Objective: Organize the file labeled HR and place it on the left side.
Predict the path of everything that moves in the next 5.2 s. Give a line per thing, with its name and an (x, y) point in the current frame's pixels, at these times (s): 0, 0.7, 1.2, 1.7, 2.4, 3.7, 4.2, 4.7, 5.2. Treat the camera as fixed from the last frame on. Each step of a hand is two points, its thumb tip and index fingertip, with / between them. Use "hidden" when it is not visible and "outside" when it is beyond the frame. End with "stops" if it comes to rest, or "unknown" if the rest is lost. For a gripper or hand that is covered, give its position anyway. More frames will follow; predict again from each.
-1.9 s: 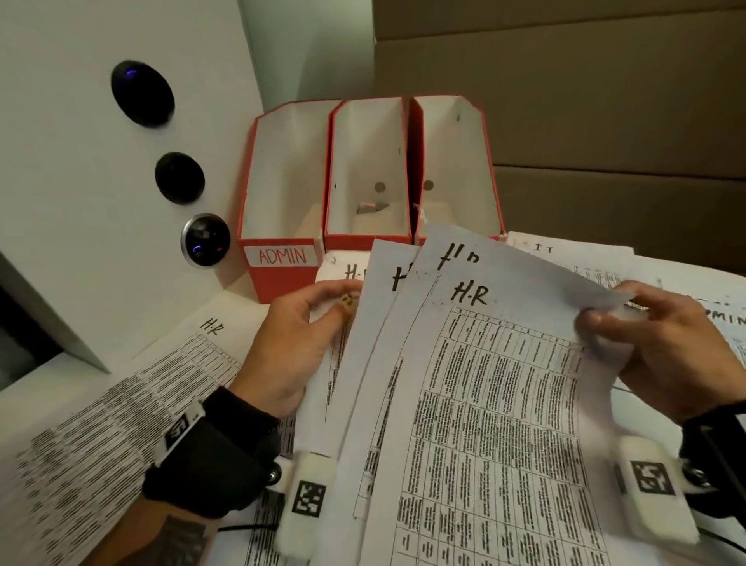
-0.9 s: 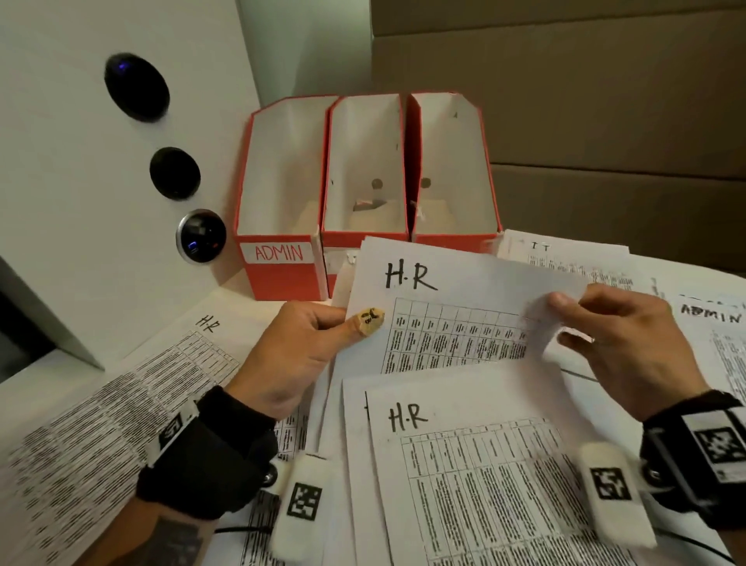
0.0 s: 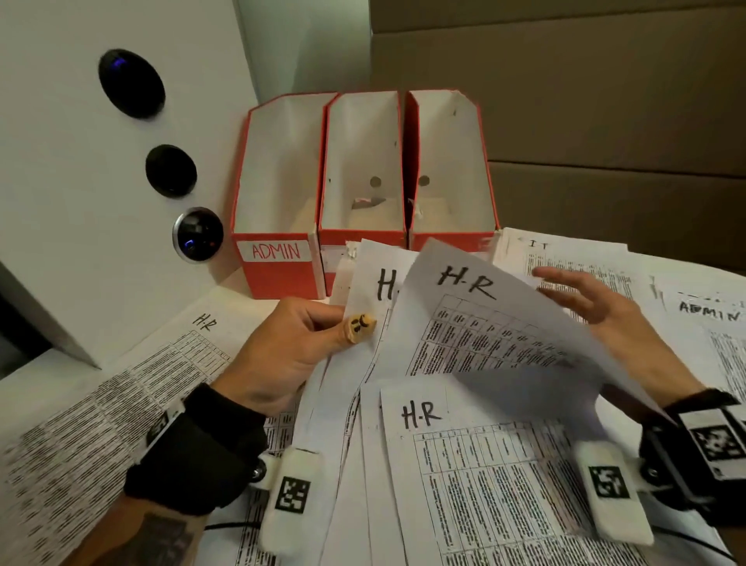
stack of printed sheets marked HR: (466, 426) (467, 425) (488, 428) (509, 398) (454, 220) (117, 190) (127, 195) (157, 206) (155, 202)
loose printed sheets marked HR: hidden hidden hidden hidden outside (432, 550) (452, 525) (458, 560) (427, 564)
left hand: (362, 330)/(379, 327) (345, 301)/(355, 294) (345, 304)/(369, 293) (434, 364)/(370, 247) (346, 137)/(339, 155) (114, 225)/(131, 219) (106, 218)/(128, 212) (140, 231)/(159, 218) (134, 228)/(146, 207)
right hand: (556, 333)/(530, 278) (551, 301)/(570, 296) (665, 280)/(583, 307) (571, 289)/(571, 268) (592, 180)/(610, 106) (465, 431)/(461, 374) (547, 384)/(510, 359) (579, 394)/(589, 402) (495, 412)/(523, 409)

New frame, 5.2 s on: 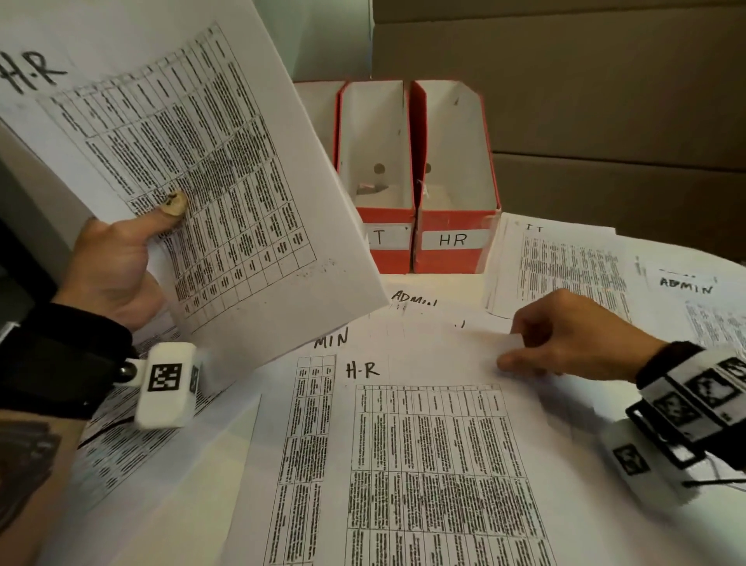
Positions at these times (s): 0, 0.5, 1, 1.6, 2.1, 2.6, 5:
stack of printed sheets marked HR: (192, 175) (210, 190) (203, 195) (205, 207) (202, 200) (172, 198) (445, 107)
loose printed sheets marked HR: (443, 478) (499, 475) (505, 470) (585, 487) (537, 475) (539, 490) hidden
left hand: (179, 196)/(181, 181) (191, 208)/(192, 191) (191, 204)/(194, 198) (197, 207)/(199, 197) (190, 202)/(191, 188) (168, 203)/(172, 190) (380, 53)/(346, 66)
right hand: (497, 364)/(522, 362) (557, 351)/(521, 337) (578, 350)/(532, 315) (632, 362)/(649, 343) (546, 344)/(535, 336) (457, 417)/(446, 368) (512, 94)/(534, 44)

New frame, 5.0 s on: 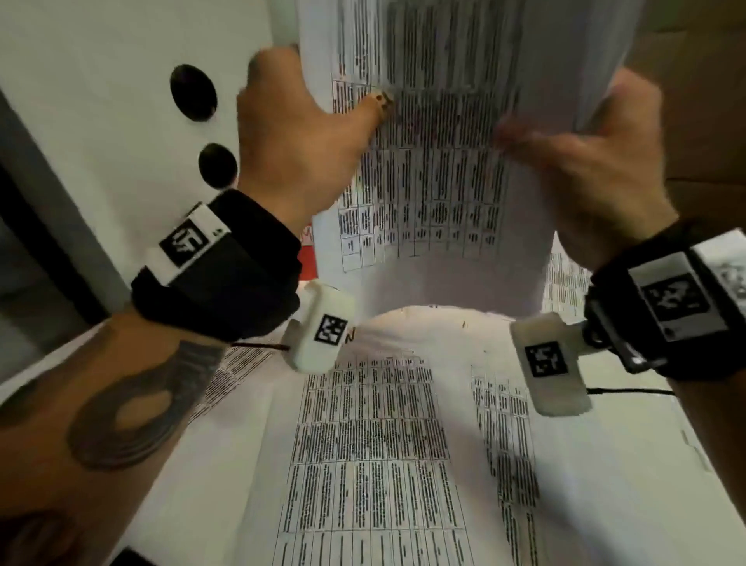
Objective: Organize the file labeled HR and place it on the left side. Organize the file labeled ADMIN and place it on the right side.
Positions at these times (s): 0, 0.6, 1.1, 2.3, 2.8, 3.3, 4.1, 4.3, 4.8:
stack of printed sheets marked HR: (437, 128) (413, 172) (422, 199) (175, 363) (182, 368) stops
stack of printed sheets marked ADMIN: (367, 443) (367, 443) (367, 443) (367, 443) (426, 401) (464, 380) (473, 392) (459, 384) (444, 378)
left hand: (384, 85)/(355, 95) (337, 124)/(326, 117) (363, 184)/(342, 151) (182, 317)/(150, 328) (189, 319)/(142, 303) (406, 320)/(407, 297) (382, 285)/(389, 281) (388, 289)/(395, 286) (365, 287)/(373, 282)
right hand: (494, 117)/(513, 76) (482, 216)/(473, 182) (478, 211)/(490, 174) (409, 399)/(416, 325) (500, 299)/(506, 291) (540, 276)/(546, 280) (551, 288)/(553, 280) (553, 287)/(557, 278) (584, 305)/(576, 302)

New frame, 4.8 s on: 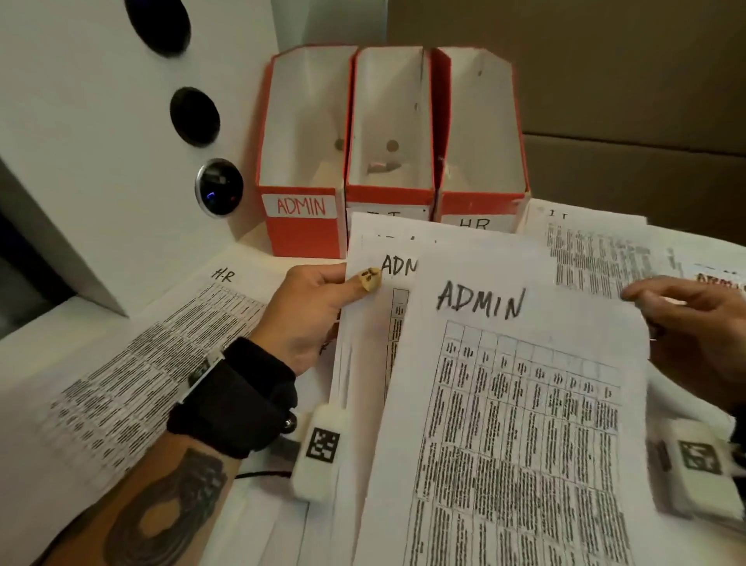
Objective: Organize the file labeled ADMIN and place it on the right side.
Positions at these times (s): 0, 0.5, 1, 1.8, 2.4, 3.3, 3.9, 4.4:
stack of printed sheets marked ADMIN: (495, 432) (493, 430) (491, 424) (517, 424) (521, 419) (527, 419) (539, 419) (541, 409)
left hand: (373, 274)/(381, 267) (380, 280)/(389, 269) (380, 286)/(401, 281) (395, 288)/(395, 273) (403, 319)/(384, 247) (375, 266)/(386, 263) (389, 294)/(385, 271) (370, 265)/(376, 256)
right hand: (642, 307)/(627, 301) (562, 362)/(574, 350) (598, 320)/(591, 313) (574, 338)/(570, 297) (562, 303)/(572, 258) (605, 266)/(603, 242) (584, 292)/(573, 286) (609, 271)/(609, 234)

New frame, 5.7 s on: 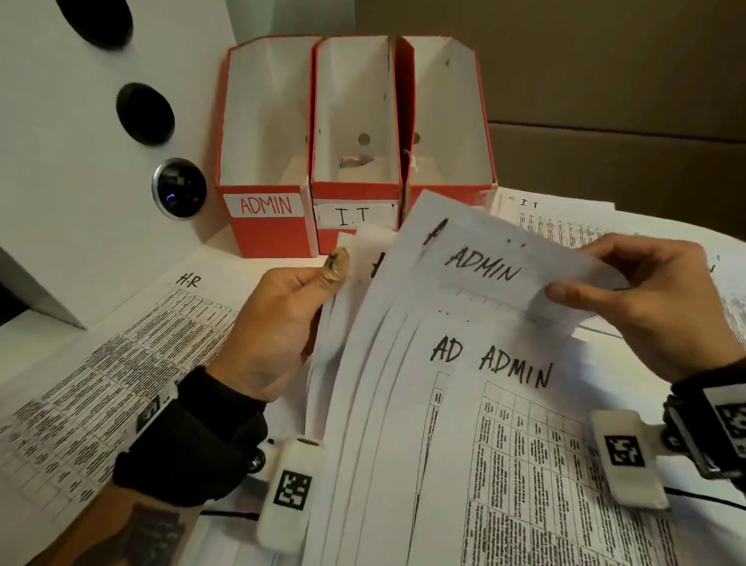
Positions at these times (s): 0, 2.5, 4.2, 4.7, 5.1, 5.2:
stack of printed sheets marked ADMIN: (495, 420) (482, 167) hidden hidden hidden outside
left hand: (342, 248)/(367, 271) (387, 179)/(360, 122) unknown
right hand: (553, 304)/(561, 280) (565, 178)/(580, 130) unknown

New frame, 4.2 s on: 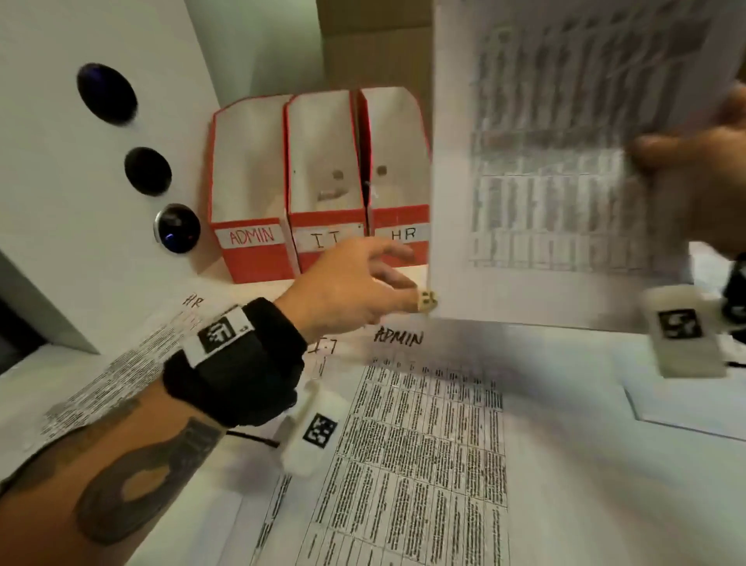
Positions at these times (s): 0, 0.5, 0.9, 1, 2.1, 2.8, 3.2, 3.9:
loose printed sheets marked ADMIN: (414, 455) (414, 455) (414, 455) (414, 455) (446, 458) (452, 458) (468, 461) (469, 458)

